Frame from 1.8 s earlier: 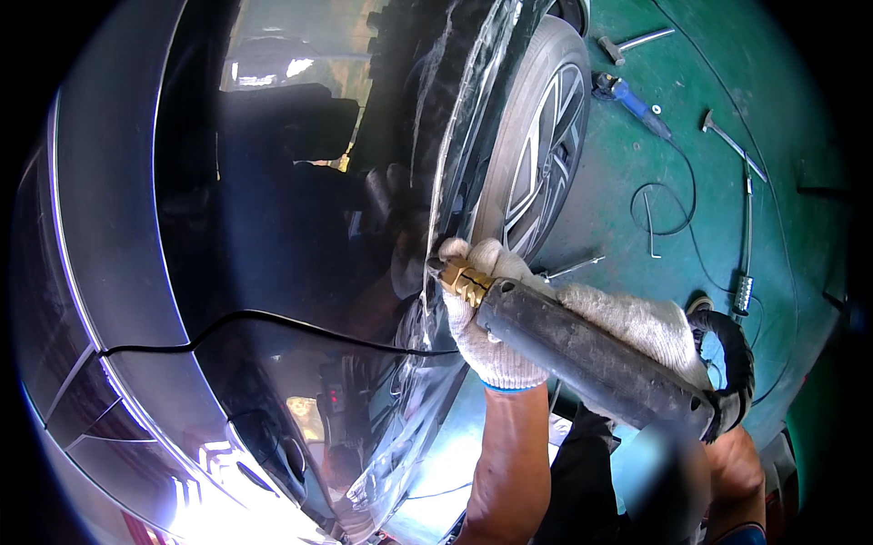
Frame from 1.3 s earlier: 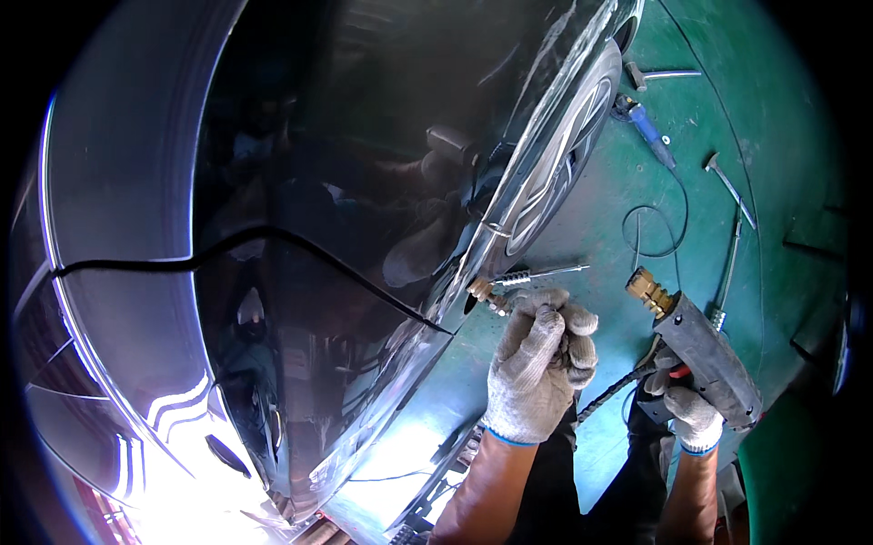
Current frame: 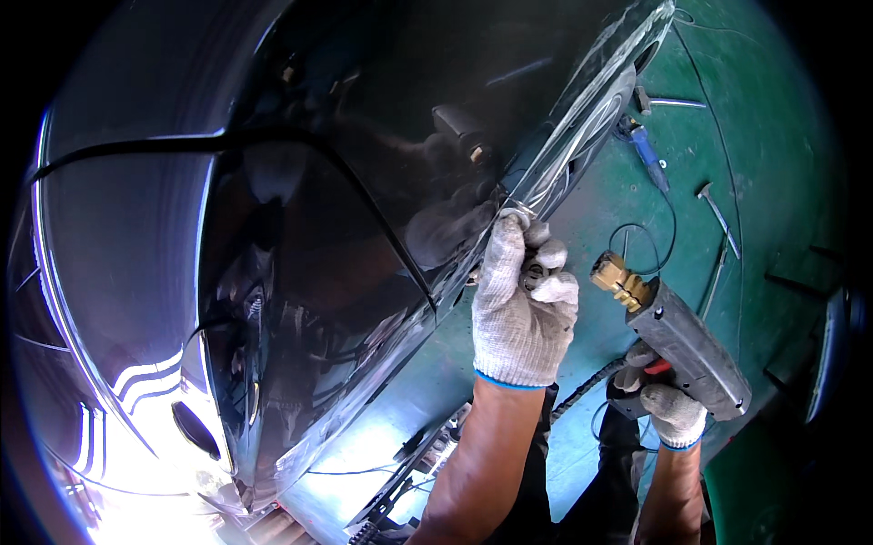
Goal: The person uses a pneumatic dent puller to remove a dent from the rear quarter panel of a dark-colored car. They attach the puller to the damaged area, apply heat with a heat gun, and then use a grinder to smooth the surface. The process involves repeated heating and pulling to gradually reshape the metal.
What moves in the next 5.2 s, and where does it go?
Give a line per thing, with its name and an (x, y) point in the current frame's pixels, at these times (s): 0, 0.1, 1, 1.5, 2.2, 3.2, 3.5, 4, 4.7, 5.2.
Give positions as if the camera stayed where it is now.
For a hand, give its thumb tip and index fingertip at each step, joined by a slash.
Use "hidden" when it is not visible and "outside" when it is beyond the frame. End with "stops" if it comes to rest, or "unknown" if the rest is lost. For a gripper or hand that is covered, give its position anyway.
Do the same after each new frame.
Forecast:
dark welding gun with brass tip: (678, 341) (674, 341) (606, 344) (603, 341) (666, 379) (662, 368) (642, 360) (606, 356) (591, 355) (637, 397)
bunch of metal washers: (533, 272) (532, 272) hidden hidden (553, 332) (521, 302) hidden hidden hidden hidden
metal pulling washer: hidden hidden hidden hidden hidden (513, 248) (502, 235) (498, 236) (495, 233) (504, 234)
left hand: (499, 229)/(514, 214) (496, 227)/(513, 211) (479, 261)/(509, 221) (489, 253)/(509, 222) (534, 311)/(548, 276) (497, 267)/(505, 248) (486, 244)/(508, 232) (476, 275)/(509, 233) (479, 268)/(503, 231) (522, 294)/(533, 266)
right hand: (643, 397)/(640, 356) (631, 395)/(637, 350) (589, 366)/(616, 307) (591, 370)/(613, 307) (633, 403)/(649, 355) (620, 399)/(635, 349) (613, 385)/(627, 333) (588, 371)/(602, 328) (582, 376)/(593, 327) (615, 415)/(622, 370)

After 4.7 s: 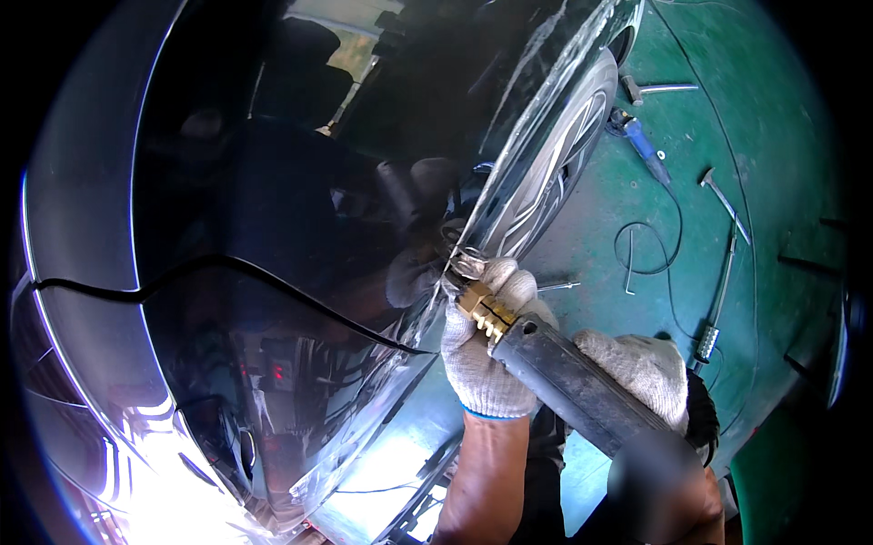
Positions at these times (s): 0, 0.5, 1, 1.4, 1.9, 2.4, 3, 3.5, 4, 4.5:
dark welding gun with brass tip: (576, 388) (636, 421) (662, 399) (659, 396) (661, 391) (609, 390) (577, 389) (566, 391) (565, 395) (564, 400)
bunch of metal washers: hidden hidden (498, 347) (490, 348) (489, 329) hidden hidden hidden hidden hidden
left hand: (450, 308)/(476, 264) (503, 326)/(515, 294) (473, 329)/(476, 292) (460, 344)/(474, 310) (451, 297)/(468, 284) (449, 297)/(478, 271) (448, 320)/(474, 269) (439, 318)/(470, 268) (435, 319)/(461, 269) (434, 312)/(461, 270)
right hand: (568, 410)/(577, 359) (613, 440)/(619, 395) (623, 431)/(642, 377) (619, 429)/(638, 377) (618, 427)/(635, 381) (590, 416)/(604, 362) (563, 403)/(578, 361) (561, 412)/(577, 375) stops

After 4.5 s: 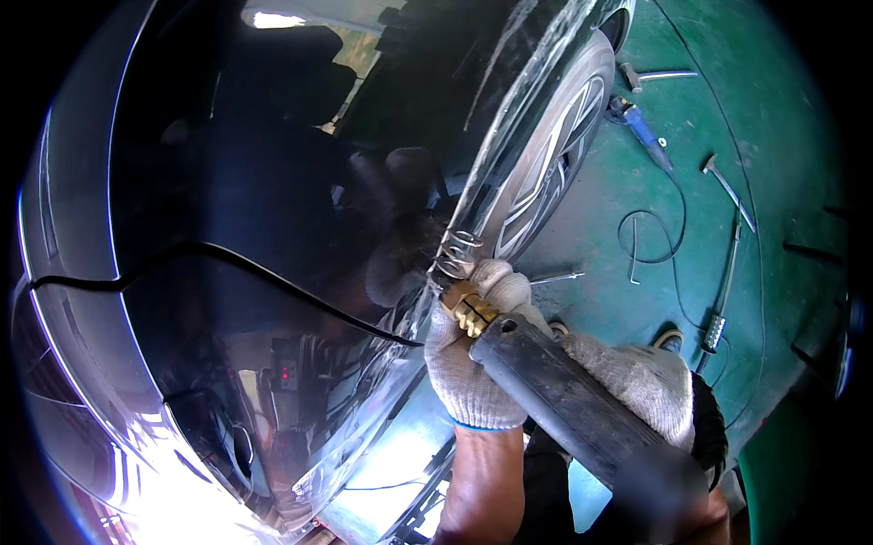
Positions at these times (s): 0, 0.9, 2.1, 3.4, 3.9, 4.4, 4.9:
dark welding gun with brass tip: (566, 395) (662, 408) (690, 410) (668, 393) (614, 394) (595, 402) (575, 416)
left hand: (428, 307)/(455, 262) (459, 339)/(460, 303) (526, 372)/(518, 340) (457, 308)/(476, 287) (462, 316)/(480, 281) (456, 330)/(479, 279) (444, 340)/(469, 293)
right hand: (560, 408)/(579, 376) (625, 432)/(636, 393) (653, 457)/(656, 409) (619, 430)/(634, 383) (586, 416)/(603, 368) (583, 415)/(597, 370) (566, 434)/(581, 383)

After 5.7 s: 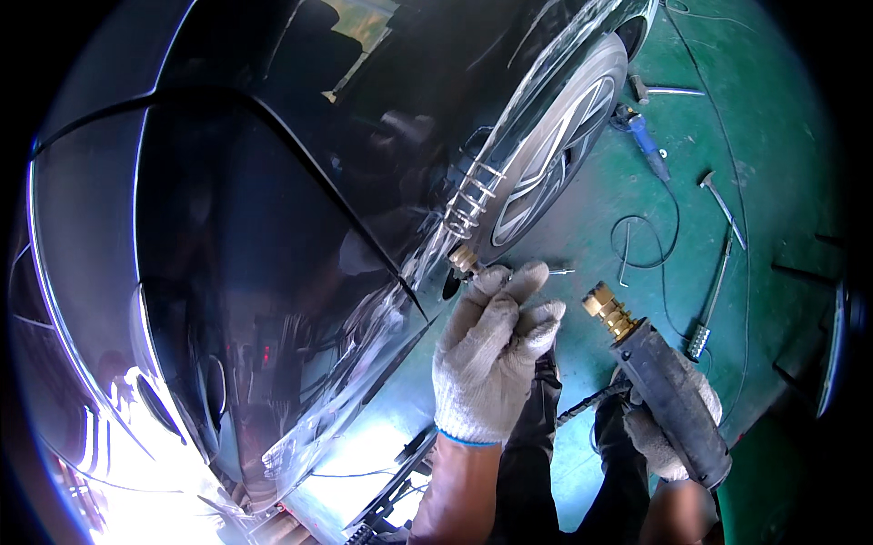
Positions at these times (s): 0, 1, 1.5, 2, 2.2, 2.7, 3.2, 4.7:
dark welding gun with brass tip: (664, 390) (676, 389) (664, 376) (619, 365) (600, 361) (574, 359) (567, 356) (671, 308)
bunch of metal washers: hidden (488, 308) (484, 282) hidden hidden hidden hidden hidden
metal pulling washer: hidden hidden (457, 237) (445, 238) (453, 237) (453, 238) (452, 237) (472, 217)
left hand: (494, 312)/(507, 273) (463, 279)/(479, 260) (456, 245)/(471, 231) (451, 248)/(477, 224) (446, 260)/(474, 226) (450, 272)/(476, 232) (444, 271)/(472, 233) (573, 345)/(578, 327)
right hand: (632, 413)/(646, 371) (636, 425)/(644, 391) (622, 417)/(632, 380) (582, 388)/(600, 342) (573, 386)/(586, 330) (560, 373)/(577, 324) (545, 369)/(564, 343) (636, 355)/(645, 308)

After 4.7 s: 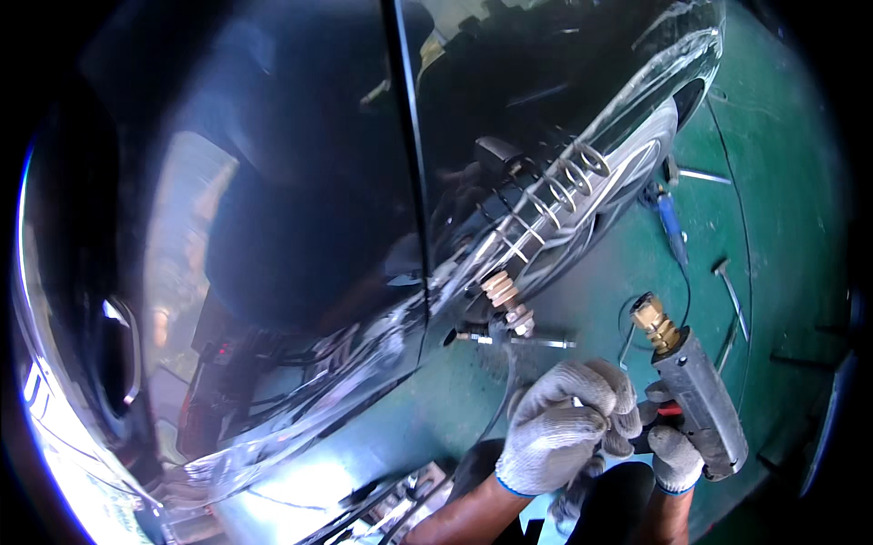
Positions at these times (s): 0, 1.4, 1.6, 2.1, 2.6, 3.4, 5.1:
dark welding gun with brass tip: (693, 388) (684, 366) (659, 361) (636, 370) (634, 378) (624, 379) (663, 369)
metal pulling washer: hidden (491, 286) hidden hidden hidden hidden (497, 248)
left hand: (592, 422)/(601, 402) (456, 298)/(456, 275) (467, 242)/(481, 224) (461, 257)/(480, 231) (470, 260)/(498, 235) (453, 268)/(495, 234) (433, 412)/(417, 379)
right hand: (648, 438)/(663, 387) (630, 416)/(647, 368) (615, 410)/(636, 355) (590, 405)/(627, 348) (607, 406)/(624, 346) (584, 404)/(609, 349) (633, 412)/(634, 360)

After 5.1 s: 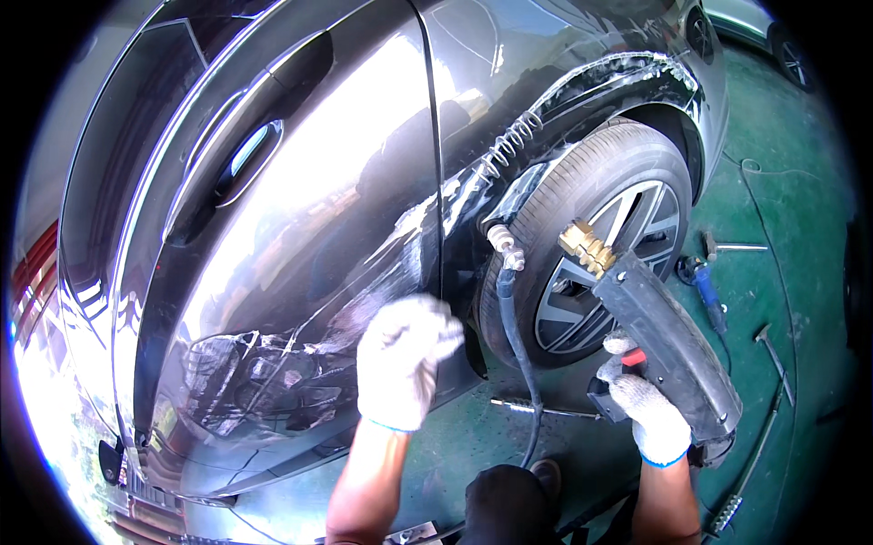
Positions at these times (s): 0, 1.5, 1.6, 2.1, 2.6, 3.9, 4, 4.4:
dark welding gun with brass tip: (657, 332) (579, 296) (579, 296) (579, 297) (692, 315) (687, 334) stops
left hand: (434, 329)/(430, 307) (454, 196)/(470, 177) (452, 197)/(470, 175) (453, 198)/(474, 174) (475, 437)/(468, 429) (474, 199)/(455, 179) (483, 196)/(460, 183) (478, 195)/(466, 184)
right hand: (632, 381)/(629, 331) (563, 320)/(565, 250) (559, 318)/(563, 247) (543, 322)/(553, 241) (644, 363)/(660, 308) (638, 384)/(659, 327) stops

